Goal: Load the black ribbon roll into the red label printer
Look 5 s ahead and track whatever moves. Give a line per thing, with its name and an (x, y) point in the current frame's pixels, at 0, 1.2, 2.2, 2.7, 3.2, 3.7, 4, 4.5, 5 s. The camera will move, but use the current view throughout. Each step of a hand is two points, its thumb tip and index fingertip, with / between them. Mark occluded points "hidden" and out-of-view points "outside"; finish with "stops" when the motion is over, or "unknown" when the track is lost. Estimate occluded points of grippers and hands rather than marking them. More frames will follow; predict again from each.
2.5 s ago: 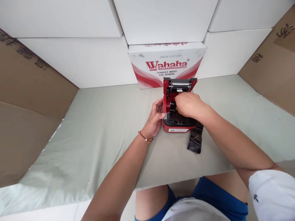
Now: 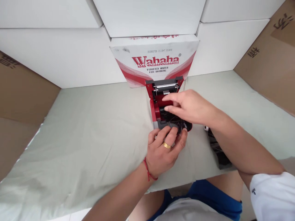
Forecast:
black ribbon roll with wide tail: (214, 136) (214, 136) (214, 136) (214, 136) (214, 136) (214, 136) (216, 134) (197, 132) (171, 108)
black ribbon roll with crumpled tail: (169, 114) (168, 125) (168, 125) (168, 113) (186, 103) (195, 128) stops
left hand: (179, 138)/(188, 132) (171, 140)/(180, 133) (158, 124)/(145, 99) (158, 122)/(152, 103) (158, 121)/(153, 103) (157, 121)/(152, 103) stops
right hand: (167, 105)/(162, 103) (176, 119)/(170, 115) (178, 143)/(164, 140) (176, 111)/(173, 113) (182, 111)/(177, 105) (205, 120)/(201, 115) (215, 133)/(209, 129) (195, 132)/(190, 127) (171, 107)/(162, 101)

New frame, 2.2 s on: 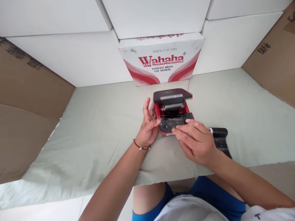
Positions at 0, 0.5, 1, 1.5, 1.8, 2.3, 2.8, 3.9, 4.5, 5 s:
black ribbon roll with wide tail: (219, 134) (219, 134) (219, 134) (219, 134) (220, 133) (200, 130) (174, 105) (173, 121) stops
black ribbon roll with crumpled tail: (171, 114) (172, 111) (188, 101) (197, 126) stops
left hand: (162, 120)/(150, 97) (162, 118)/(156, 101) (162, 118)/(157, 101) (161, 118)/(156, 101) (161, 118)/(157, 101) (161, 117)/(156, 101) (160, 117)/(156, 102) (174, 135)/(181, 129) (169, 133)/(178, 130) (168, 134)/(176, 129)
right hand: (180, 138)/(167, 135) (179, 109)/(177, 111) (185, 108)/(180, 103) (209, 118)/(205, 113) (218, 132)/(212, 127) (198, 129)/(193, 125) (174, 105)/(166, 99) (179, 69)/(175, 71) (187, 105)/(169, 103) (185, 113)/(169, 113)

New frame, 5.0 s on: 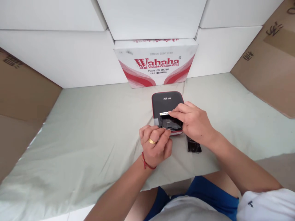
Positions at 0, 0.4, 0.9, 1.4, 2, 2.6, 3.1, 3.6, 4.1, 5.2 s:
black ribbon roll with wide tail: (171, 123) (171, 123) (171, 123) (171, 123) (172, 105) (204, 122) (206, 148) stops
black ribbon roll with crumpled tail: (194, 144) (194, 144) (194, 144) (194, 144) (194, 144) (194, 144) (198, 125) (169, 105) (167, 104) (169, 122)
left hand: (165, 135)/(174, 131) (158, 132)/(163, 131) (156, 120)/(145, 98) (157, 120)/(152, 104) (158, 120)/(152, 105) (157, 119)/(152, 105) (157, 120)/(152, 105) (158, 120)/(153, 105) (158, 120)/(153, 105) (168, 137)/(179, 128)
right hand: (182, 115)/(166, 114) (176, 136)/(159, 131) (174, 137)/(158, 132) (174, 105)/(164, 104) (174, 107)/(174, 103) (199, 115)/(194, 113) (201, 129)/(190, 120) (173, 105)/(170, 104) (166, 106)/(167, 105) (180, 138)/(173, 128)

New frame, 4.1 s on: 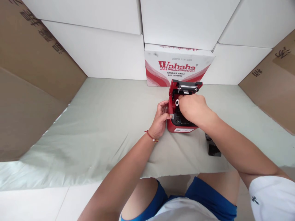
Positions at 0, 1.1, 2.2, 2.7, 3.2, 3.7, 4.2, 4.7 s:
black ribbon roll with crumpled tail: (180, 103) (182, 119) (182, 119) (182, 119) (182, 119) (182, 119) (180, 109) hidden
left hand: (172, 116)/(169, 102) (181, 131)/(194, 123) (187, 132)/(195, 128) (178, 127)/(185, 119) (170, 114)/(166, 97) (172, 115)/(168, 99) stops
right hand: (179, 106)/(180, 104) (191, 134)/(186, 124) (192, 111)/(185, 116) (190, 120)/(183, 114) (183, 133)/(176, 124) (192, 110)/(185, 110) (174, 104)/(180, 107) unknown

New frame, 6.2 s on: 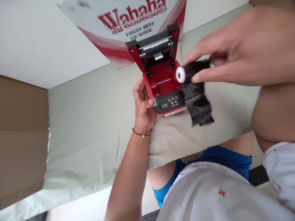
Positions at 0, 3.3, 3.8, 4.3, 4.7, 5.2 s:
black ribbon roll with wide tail: hidden hidden (166, 83) (200, 83) (228, 83) (227, 89)
black ribbon roll with crumpled tail: (208, 120) (208, 120) (208, 120) (208, 120) (208, 120) (207, 103)
left hand: (154, 101)/(144, 81) (154, 100)/(133, 77) (151, 96)/(145, 81) stops

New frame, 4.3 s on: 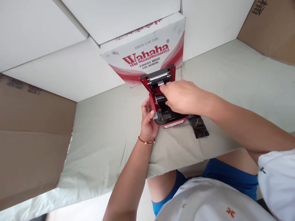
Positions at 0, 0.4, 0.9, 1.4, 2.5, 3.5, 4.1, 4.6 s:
black ribbon roll with wide tail: (194, 101) (217, 101) (210, 108) stops
black ribbon roll with crumpled tail: (197, 123) (197, 123) (199, 117) (166, 100) (168, 114) stops
left hand: (154, 111)/(151, 99) (154, 111)/(150, 99) (154, 111)/(150, 100) (149, 114)/(148, 106) (177, 125)/(180, 115) (167, 126)/(171, 118) (155, 113)/(144, 96) (158, 114)/(145, 95)

